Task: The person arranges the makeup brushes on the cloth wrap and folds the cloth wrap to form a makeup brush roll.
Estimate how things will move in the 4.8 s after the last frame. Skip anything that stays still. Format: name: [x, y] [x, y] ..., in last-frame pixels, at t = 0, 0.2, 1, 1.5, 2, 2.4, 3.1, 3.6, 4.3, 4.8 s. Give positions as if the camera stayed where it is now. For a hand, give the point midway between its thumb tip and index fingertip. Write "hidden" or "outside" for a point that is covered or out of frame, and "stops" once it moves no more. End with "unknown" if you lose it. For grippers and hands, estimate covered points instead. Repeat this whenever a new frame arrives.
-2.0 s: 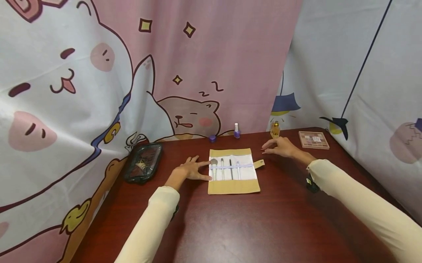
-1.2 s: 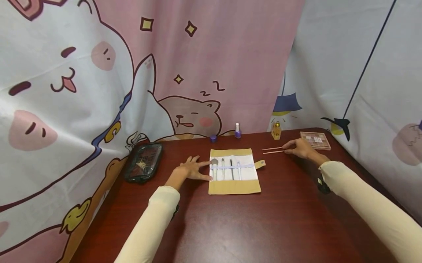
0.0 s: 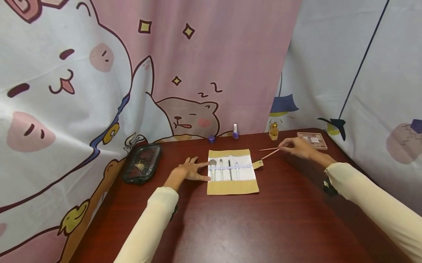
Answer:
thin pink makeup brush with red tip: [271, 153] [270, 153] [261, 149] [250, 148] [243, 152] [243, 157] [244, 169] stops
right hand: [286, 148] [284, 146] [264, 138] [252, 137] [246, 141] [245, 145] [246, 157] [247, 164] [249, 162] [257, 156]

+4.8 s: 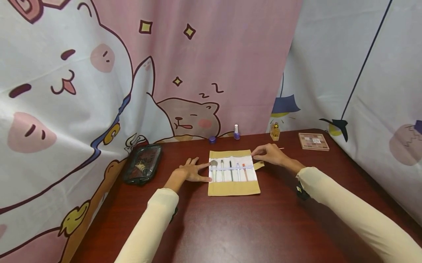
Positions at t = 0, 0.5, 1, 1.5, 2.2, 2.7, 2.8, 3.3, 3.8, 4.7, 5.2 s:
slim pink makeup brush: [280, 148] [280, 148] [280, 148] [273, 148] [274, 150] [272, 153] [272, 152] [269, 148] [256, 148] [248, 155] [250, 163]
right hand: [258, 157] [271, 149] [281, 146] [286, 149] [288, 152] [286, 152] [285, 150] [277, 140] [263, 138] [251, 146] [251, 153]

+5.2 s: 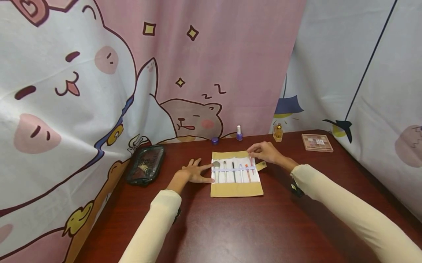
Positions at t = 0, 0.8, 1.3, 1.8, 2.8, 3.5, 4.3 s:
thin pink makeup brush with red tip: [248, 173] [248, 173] [248, 173] [248, 173] [250, 169] [245, 164] [240, 164]
slim pink makeup brush: [253, 164] [253, 173] [254, 175] [254, 175] hidden [248, 160] [240, 160]
right hand: [254, 154] [256, 164] [257, 170] [257, 171] [256, 167] [262, 181] [265, 195]

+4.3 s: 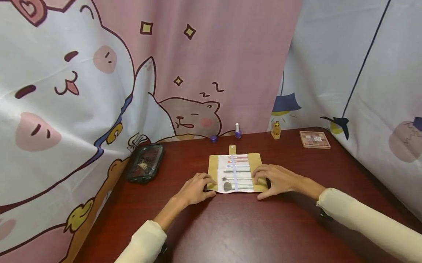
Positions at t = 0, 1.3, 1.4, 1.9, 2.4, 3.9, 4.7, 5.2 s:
thin pink makeup brush with red tip: [238, 161] [242, 169] [242, 168] [242, 169] hidden hidden hidden hidden
slim pink makeup brush: [238, 158] [242, 165] [242, 165] [242, 165] hidden hidden hidden hidden
left hand: [221, 190] [224, 175] [227, 179] [226, 180] [223, 170] [238, 164] [239, 170] [240, 171]
right hand: [262, 191] [263, 172] [263, 173] [260, 180] [257, 170] [241, 170] stops

